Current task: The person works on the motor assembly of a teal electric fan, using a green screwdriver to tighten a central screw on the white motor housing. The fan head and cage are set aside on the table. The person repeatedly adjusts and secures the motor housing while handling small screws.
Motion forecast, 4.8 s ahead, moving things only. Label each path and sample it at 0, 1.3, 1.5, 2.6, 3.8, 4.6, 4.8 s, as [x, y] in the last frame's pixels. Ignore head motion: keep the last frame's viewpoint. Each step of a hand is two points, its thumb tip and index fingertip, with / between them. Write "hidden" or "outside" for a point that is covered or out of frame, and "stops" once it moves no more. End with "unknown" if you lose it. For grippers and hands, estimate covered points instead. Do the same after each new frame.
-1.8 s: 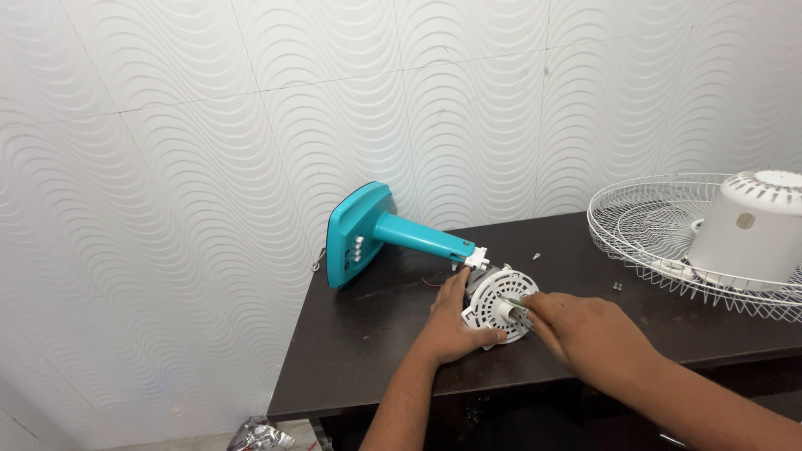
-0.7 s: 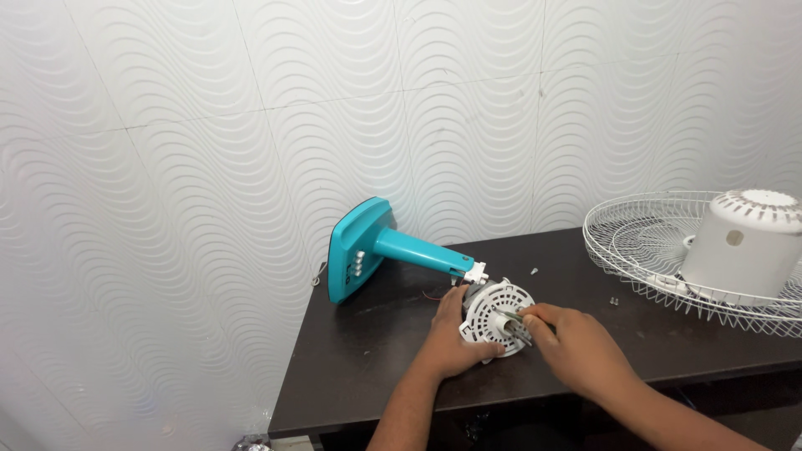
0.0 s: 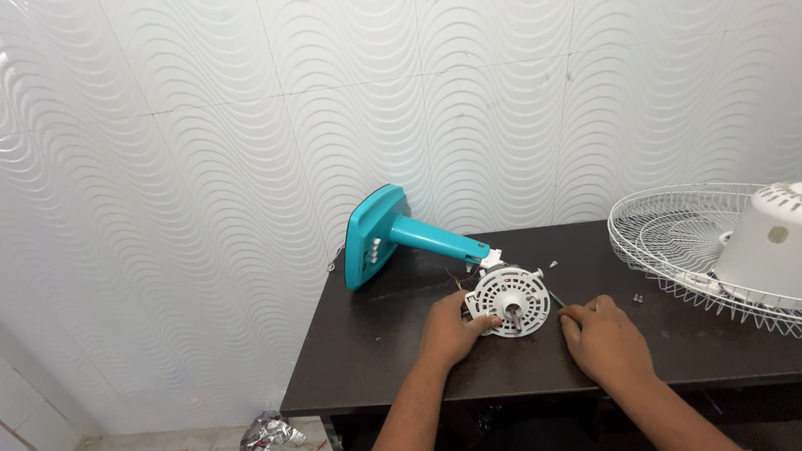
green screwdriver: [561, 304] [583, 311] stops
fan motor with round white housing: [509, 302] [503, 301] [510, 297] [485, 295] [497, 297] [494, 293] [491, 293]
left hand: [499, 323]/[484, 305] [482, 278]/[484, 254] [486, 270]/[495, 255] [452, 264]/[467, 263] [466, 264]/[482, 263] [463, 261]/[478, 260] [460, 260]/[474, 261]
right hand: [569, 322]/[567, 315] [471, 322]/[544, 258] [478, 323]/[549, 257] [483, 335]/[520, 260] [644, 301]/[652, 287] stops

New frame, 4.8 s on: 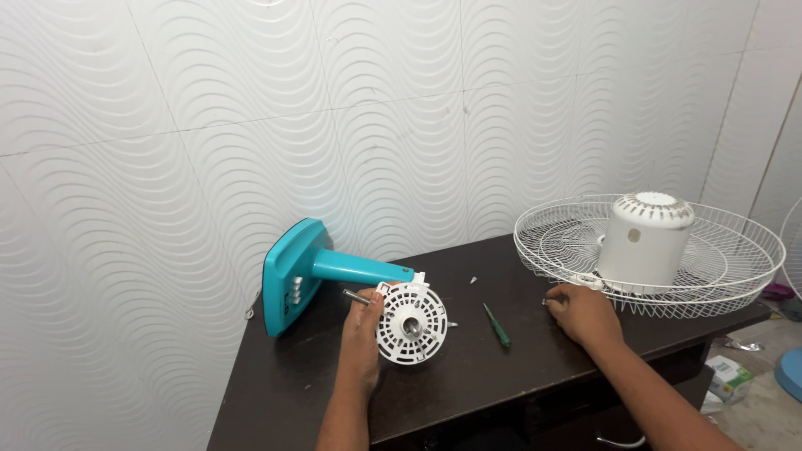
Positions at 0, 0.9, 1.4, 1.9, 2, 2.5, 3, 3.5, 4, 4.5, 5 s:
small metal screw: [545, 301] [524, 307] [399, 344] [396, 326] [393, 328] [390, 330] [390, 329] [398, 331] stops
left hand: [377, 295]/[391, 293] [383, 302]/[393, 312] [374, 300]/[376, 321] [374, 301]/[381, 316] [375, 298]/[383, 309] [375, 298]/[381, 312] [371, 297]/[391, 302] [360, 293]/[384, 316] stops
right hand: [549, 304]/[550, 295] [529, 304]/[535, 306] [405, 353]/[406, 336] [401, 338]/[401, 323] [400, 338]/[398, 322] [398, 342]/[399, 328] [394, 341]/[398, 324] [400, 339]/[408, 328] [396, 344]/[405, 331] [403, 343]/[406, 329] [404, 340]/[406, 332]

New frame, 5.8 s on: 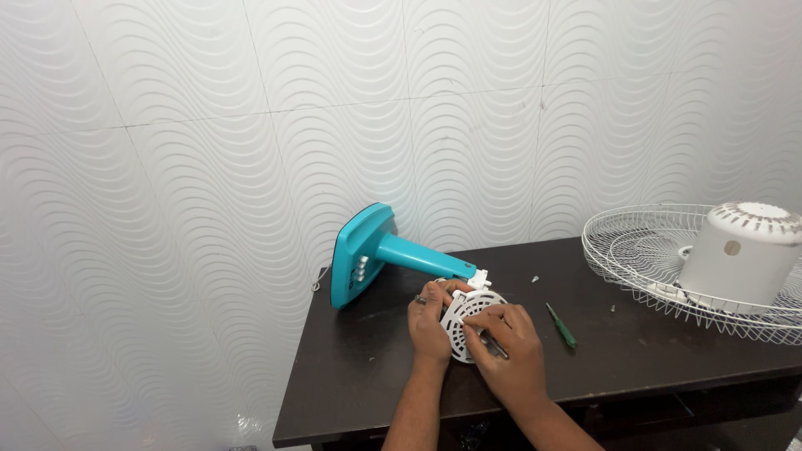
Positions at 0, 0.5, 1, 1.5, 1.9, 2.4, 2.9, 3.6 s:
left hand: [427, 280]/[449, 306] [427, 283]/[447, 307] [422, 283]/[449, 308] [422, 282]/[452, 309] [421, 282]/[450, 308] [423, 283]/[451, 309] [430, 280]/[460, 294] [449, 287]/[444, 305]

